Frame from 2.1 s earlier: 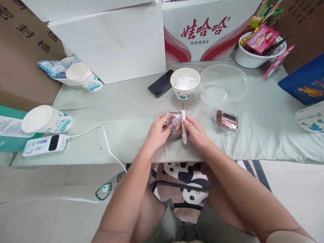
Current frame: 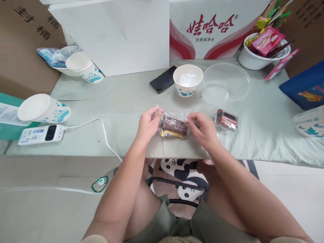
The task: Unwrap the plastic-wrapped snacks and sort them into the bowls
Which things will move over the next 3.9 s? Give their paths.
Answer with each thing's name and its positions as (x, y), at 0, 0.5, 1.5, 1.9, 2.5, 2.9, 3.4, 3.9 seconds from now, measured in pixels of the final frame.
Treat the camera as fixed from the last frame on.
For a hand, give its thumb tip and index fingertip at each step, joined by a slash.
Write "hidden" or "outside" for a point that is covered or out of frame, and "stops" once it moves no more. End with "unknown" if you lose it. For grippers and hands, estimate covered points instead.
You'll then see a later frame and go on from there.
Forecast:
white utility knife: (196, 125) (203, 127) stops
brown and yellow snack packets: (174, 126) (168, 121) (163, 124) (172, 119) (201, 109) (229, 78) (221, 92) (221, 92)
clear plastic wrap of brown snacks: (173, 123) (171, 118) (156, 140) (162, 140) (169, 134) (156, 129) (171, 161) (185, 139)
left hand: (161, 109)/(163, 115) (145, 112)/(149, 115) (152, 119)/(149, 121) (146, 119)/(144, 120) (139, 113)/(136, 120) (125, 114)/(129, 125) (133, 113)/(131, 126) (155, 107)/(149, 109)
right hand: (188, 121)/(188, 122) (191, 125)/(193, 109) (165, 132)/(158, 115) (169, 131)/(170, 111) (202, 114)/(197, 106) (228, 85)/(232, 70) (184, 128)/(185, 127) (211, 115)/(200, 119)

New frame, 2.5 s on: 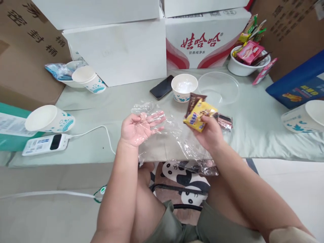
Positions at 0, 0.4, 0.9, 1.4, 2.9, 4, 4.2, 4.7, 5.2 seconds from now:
brown and yellow snack packets: (199, 113) (221, 85) (216, 97) stops
clear plastic wrap of brown snacks: (171, 136) (160, 131) (175, 161) (186, 141) (178, 139) (183, 126) (180, 127) (183, 130) (186, 134)
left hand: (144, 118)/(141, 124) (132, 119)/(135, 130) (139, 118)/(136, 130) (157, 112)/(151, 114) (154, 115)/(152, 119) (162, 116)/(167, 114) (183, 132)/(182, 122) (175, 125)/(176, 122) (176, 130)/(173, 124)
right hand: (200, 117)/(195, 110) (221, 91)/(223, 78) (184, 130)/(185, 130) (208, 118)/(198, 122) (210, 131)/(200, 133) (189, 125)/(191, 126) (189, 126)/(189, 126) (193, 124)/(190, 123) (200, 123)/(197, 117)

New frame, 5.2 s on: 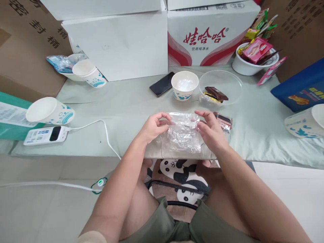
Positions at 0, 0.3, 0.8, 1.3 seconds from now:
clear plastic wrap of brown snacks: (182, 132) (183, 120) (181, 131) (186, 135)
left hand: (172, 128)/(169, 122) (173, 126)/(171, 116) (169, 124)/(170, 123) (171, 135)/(173, 129)
right hand: (196, 122)/(195, 115) (188, 125)/(193, 125) (194, 126)/(191, 124) (193, 129)/(193, 121)

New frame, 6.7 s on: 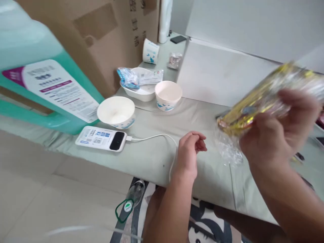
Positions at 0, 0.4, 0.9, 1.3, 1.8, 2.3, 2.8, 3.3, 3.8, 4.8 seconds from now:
white utility knife: hidden (284, 181) (284, 181) (284, 181) (265, 172) (303, 179) (301, 181) (278, 181) (288, 184) (311, 191)
yellow snack bars: (263, 98) (288, 181) (291, 181) (291, 174) (263, 162) (279, 171) (275, 166) (271, 155) (268, 172) (291, 181)
clear plastic wrap of yellow bars: (261, 105) (280, 190) (287, 180) (288, 172) (261, 159) (275, 166) (273, 163) (270, 151) (265, 169) (282, 174)
left hand: (199, 138)/(204, 140) (304, 179)/(281, 168) (307, 180)/(273, 156) (309, 187)/(287, 170) (271, 161)/(254, 150) (285, 178)/(273, 167) (274, 168)/(269, 165) (279, 156)/(255, 148) (264, 163)/(253, 150) (251, 155)/(240, 144)
right hand: (261, 122)/(269, 101) (281, 184)/(297, 159) (288, 204)/(281, 197) (286, 184)/(283, 187) (275, 179)/(264, 171) (322, 184)/(299, 174) (314, 180)/(294, 176) (284, 184)/(280, 190) (282, 178)/(272, 166) outside/(323, 190)

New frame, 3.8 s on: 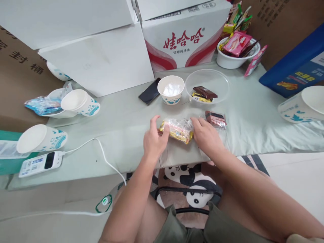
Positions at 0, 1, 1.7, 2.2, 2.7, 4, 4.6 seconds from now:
white utility knife: (185, 134) (198, 132) stops
yellow snack bars: (176, 131) (177, 132) (175, 135) (170, 133) (170, 137) (199, 89) (203, 93)
clear plastic wrap of yellow bars: (177, 128) (172, 130) (168, 132) (166, 126) (163, 131) (162, 142) (158, 151)
left hand: (166, 125)/(160, 118) (148, 125)/(143, 119) (139, 120)/(137, 121) (144, 118)/(146, 122) (139, 119)/(140, 125) (130, 120)/(132, 130) (125, 125)/(125, 133)
right hand: (196, 129)/(189, 122) (207, 129)/(200, 127) (196, 117)/(194, 116) (175, 132)/(172, 127) (175, 150)/(174, 152) (192, 97)/(196, 82) (182, 131)/(176, 128)

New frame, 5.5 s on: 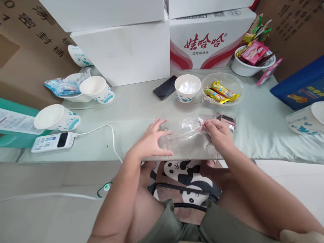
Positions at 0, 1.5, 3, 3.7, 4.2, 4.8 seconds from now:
clear plastic wrap of yellow bars: (185, 137) (189, 130) (183, 145) (186, 125) (186, 130) (185, 133)
left hand: (171, 152)/(170, 136) (162, 130)/(158, 114) (162, 115)/(157, 122) (185, 127)/(182, 124) (179, 127)/(180, 126) (173, 123)/(172, 122)
right hand: (203, 120)/(201, 130) (231, 108)/(228, 109) unknown

